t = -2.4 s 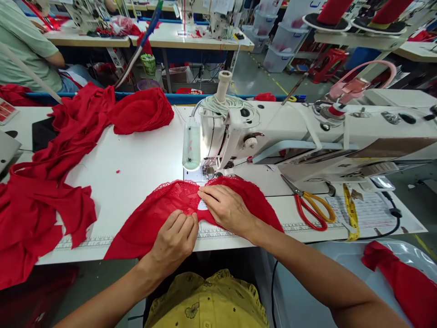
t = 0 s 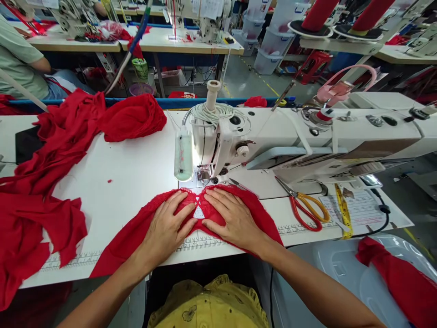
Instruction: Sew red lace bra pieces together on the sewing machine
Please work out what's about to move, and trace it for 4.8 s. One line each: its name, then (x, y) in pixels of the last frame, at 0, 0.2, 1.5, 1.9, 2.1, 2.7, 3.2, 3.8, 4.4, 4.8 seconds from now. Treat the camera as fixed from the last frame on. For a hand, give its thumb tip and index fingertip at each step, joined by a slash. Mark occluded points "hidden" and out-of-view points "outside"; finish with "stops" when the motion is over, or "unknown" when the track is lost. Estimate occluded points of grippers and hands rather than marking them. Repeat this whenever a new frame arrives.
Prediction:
right hand: (204, 220)/(204, 195) (204, 220)/(203, 195) (204, 220)/(203, 196) (205, 220)/(203, 196) (205, 220)/(203, 196) (204, 220)/(203, 196) (205, 220)/(203, 196) (205, 220)/(203, 196) (205, 221)/(203, 197) (205, 196)/(200, 191)

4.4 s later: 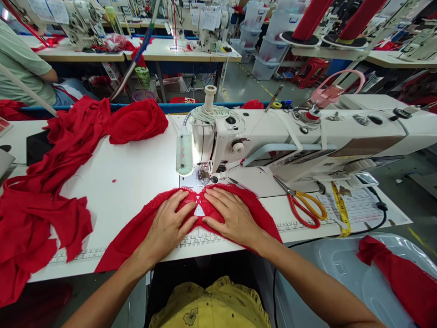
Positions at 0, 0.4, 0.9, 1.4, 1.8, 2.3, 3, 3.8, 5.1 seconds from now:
red lace bra: (199, 211) (199, 216) (200, 213) (202, 214) (202, 216) (201, 215) (204, 251) (205, 235) (201, 220)
pink thread snips: (237, 182) (237, 182) (237, 182) (237, 182) (237, 182) (237, 182) (237, 182) (237, 182) (214, 211)
left hand: (194, 216)/(196, 204) (198, 200)/(194, 185) (202, 196)/(199, 201) (197, 198)/(199, 199) (198, 198)/(197, 202) (197, 197)/(196, 201) (190, 257)/(187, 270) (202, 216)/(200, 213) (198, 201)/(196, 205)
right hand: (205, 219)/(203, 195) (206, 194)/(201, 190) (211, 188)/(207, 194) (204, 195)/(203, 200) (205, 194)/(205, 200) (204, 195)/(202, 198) (219, 248)/(212, 255) (215, 218)/(209, 217) (212, 210)/(205, 195)

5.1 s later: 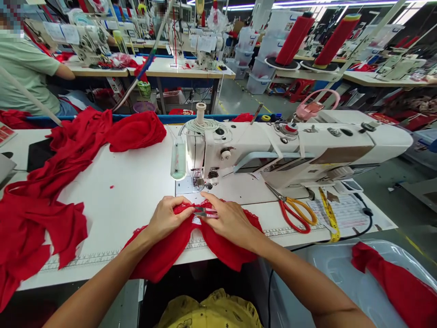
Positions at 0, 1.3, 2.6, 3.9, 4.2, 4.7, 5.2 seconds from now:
pink thread snips: (206, 212) (202, 210) (201, 208) (204, 203) (207, 200) (211, 202) (204, 209)
right hand: (206, 214)/(200, 200) (205, 213)/(209, 218) (208, 211)/(208, 211) (204, 207)/(208, 212) (201, 205)/(209, 210) (205, 206)/(207, 203) (206, 212)/(212, 216)

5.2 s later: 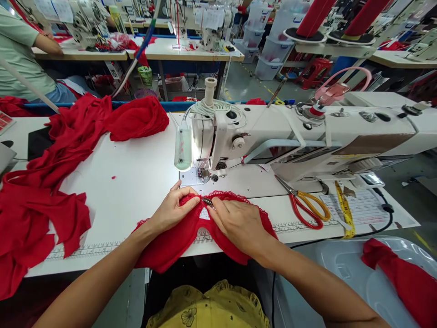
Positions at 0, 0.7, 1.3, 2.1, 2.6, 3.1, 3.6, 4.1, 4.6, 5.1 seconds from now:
pink thread snips: (209, 202) (207, 203) (207, 203) (214, 193) (215, 195) (211, 203) (207, 200) (215, 199) (220, 197) (211, 204)
right hand: (211, 205)/(217, 209) (214, 206)/(218, 214) (212, 207)/(218, 215) (208, 199)/(220, 203) (210, 199)/(214, 202) (215, 206)/(220, 214) (216, 206)/(216, 207) (210, 203)/(210, 194) (213, 201)/(215, 198) (214, 208)/(221, 215)

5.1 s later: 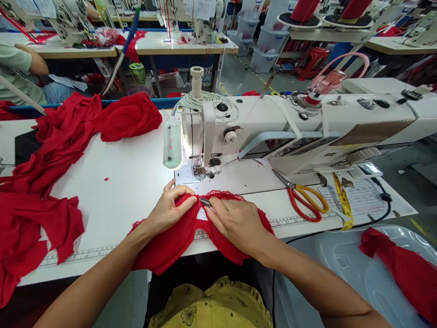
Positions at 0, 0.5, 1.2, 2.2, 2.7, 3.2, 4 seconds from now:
pink thread snips: (206, 202) (204, 201) (205, 202) (208, 192) (207, 203) (204, 202) (207, 191)
right hand: (210, 206)/(217, 213) (209, 205)/(215, 212) (213, 205)/(217, 210) (202, 200)/(209, 205) (210, 206)/(218, 213) (210, 205)/(217, 213) (201, 198)/(210, 203)

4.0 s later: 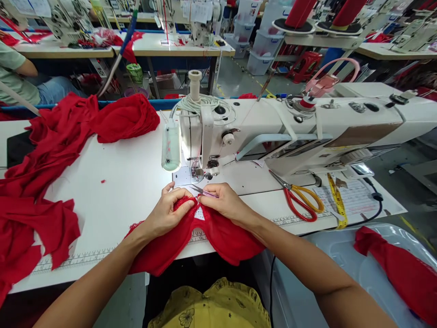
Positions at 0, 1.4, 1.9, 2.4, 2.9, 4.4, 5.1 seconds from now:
red lace bra: (198, 220) (197, 219) (198, 217) (195, 216) (191, 209) (195, 205) (196, 204)
pink thread snips: (206, 192) (203, 203) (201, 203) (207, 221) (208, 213) (206, 208) (206, 207)
left hand: (194, 200)/(190, 206) (194, 198)/(190, 204) (194, 198)/(191, 204) (189, 206)/(179, 206) (159, 194)/(158, 192) (188, 184)/(188, 190) (188, 187)/(187, 190)
right hand: (199, 200)/(208, 204) (208, 206)/(217, 212) (208, 205)/(215, 212) (215, 216)/(214, 221) (213, 203)/(214, 208) (213, 200)/(196, 196) (212, 199)/(195, 195)

